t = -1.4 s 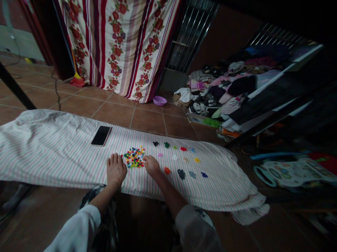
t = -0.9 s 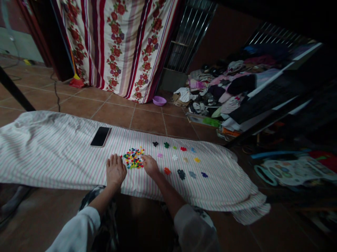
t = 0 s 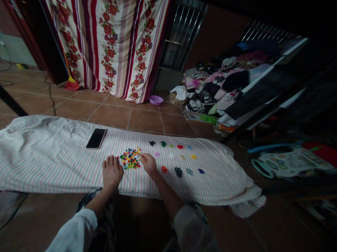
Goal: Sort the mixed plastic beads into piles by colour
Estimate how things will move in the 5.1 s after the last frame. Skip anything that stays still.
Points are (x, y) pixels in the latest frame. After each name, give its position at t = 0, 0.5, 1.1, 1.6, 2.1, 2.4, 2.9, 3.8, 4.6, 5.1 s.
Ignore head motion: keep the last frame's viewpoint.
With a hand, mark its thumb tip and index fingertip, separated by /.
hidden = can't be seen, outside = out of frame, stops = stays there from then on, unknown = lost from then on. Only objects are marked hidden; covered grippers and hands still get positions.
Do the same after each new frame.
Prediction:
small white plastic bead: (140, 155) (140, 155) (151, 154) (170, 154) (174, 155) (173, 155) (173, 155) (172, 156) hidden hidden
right hand: (141, 159)/(138, 156) (141, 157)/(138, 156) (152, 157)/(149, 155) (171, 157)/(168, 155) (176, 160)/(173, 157) (176, 159)/(172, 157) (175, 160)/(172, 157) (175, 160)/(171, 158) (173, 160)/(169, 159) (153, 157)/(149, 156)

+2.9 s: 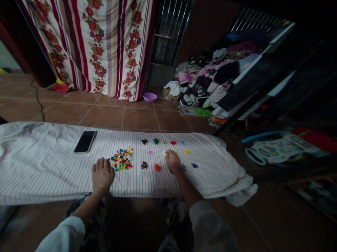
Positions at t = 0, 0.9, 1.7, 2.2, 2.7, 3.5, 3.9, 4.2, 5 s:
small white plastic bead: hidden hidden hidden hidden (130, 156) (133, 154) (139, 153) (148, 150) (167, 148)
right hand: (168, 156)/(165, 154) (168, 157)/(164, 155) (165, 157)/(162, 156) (145, 155)/(141, 155) (132, 159)/(127, 159) (135, 157)/(132, 157) (141, 156)/(138, 155) (150, 154)/(147, 152) (170, 151)/(165, 148)

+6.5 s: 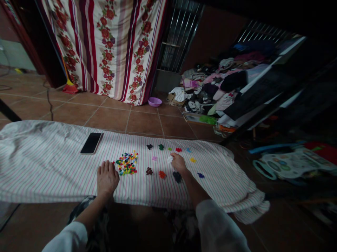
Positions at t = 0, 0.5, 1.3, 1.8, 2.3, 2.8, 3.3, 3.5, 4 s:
small white plastic bead: hidden hidden hidden (133, 158) (136, 157) (137, 154) (148, 153) (160, 153) (170, 160)
right hand: (175, 159)/(170, 155) (156, 156)/(152, 154) (137, 158)/(137, 157) (136, 158)/(136, 157) (137, 158)/(137, 157) (139, 158)/(137, 155) (149, 157)/(147, 154) (161, 157)/(159, 153) (174, 164)/(169, 161)

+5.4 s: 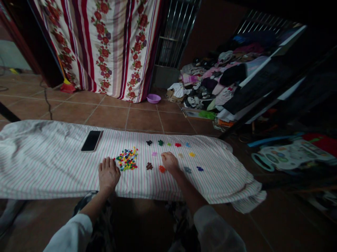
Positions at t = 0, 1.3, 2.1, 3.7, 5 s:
small white plastic bead: hidden (133, 151) (133, 151) (148, 148) (169, 150)
right hand: (164, 157)/(161, 156) (135, 151)/(133, 150) (136, 152)/(133, 151) (151, 151)/(148, 149) (174, 154)/(167, 150)

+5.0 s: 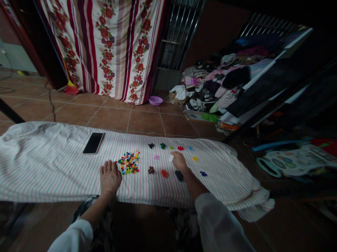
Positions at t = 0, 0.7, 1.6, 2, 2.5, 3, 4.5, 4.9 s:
small white plastic bead: hidden hidden hidden (134, 155) (133, 153) (135, 153) (173, 151) (175, 154)
right hand: (176, 158)/(169, 154) (175, 157)/(169, 153) (138, 155)/(135, 154) (136, 155)/(135, 156) (135, 154)/(134, 153) (137, 155)/(134, 153) (174, 154)/(171, 151) (177, 156)/(173, 153)

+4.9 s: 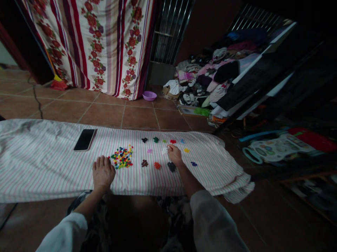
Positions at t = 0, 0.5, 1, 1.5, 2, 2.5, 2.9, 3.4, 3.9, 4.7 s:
right hand: (170, 149)/(166, 146) (171, 150)/(168, 148) (171, 151)/(168, 149) (169, 152)/(166, 148) (162, 154)/(166, 146) (162, 153)/(164, 148) (162, 153)/(163, 147) (163, 152)/(163, 147) (162, 153)/(164, 146) (165, 154)/(164, 148)

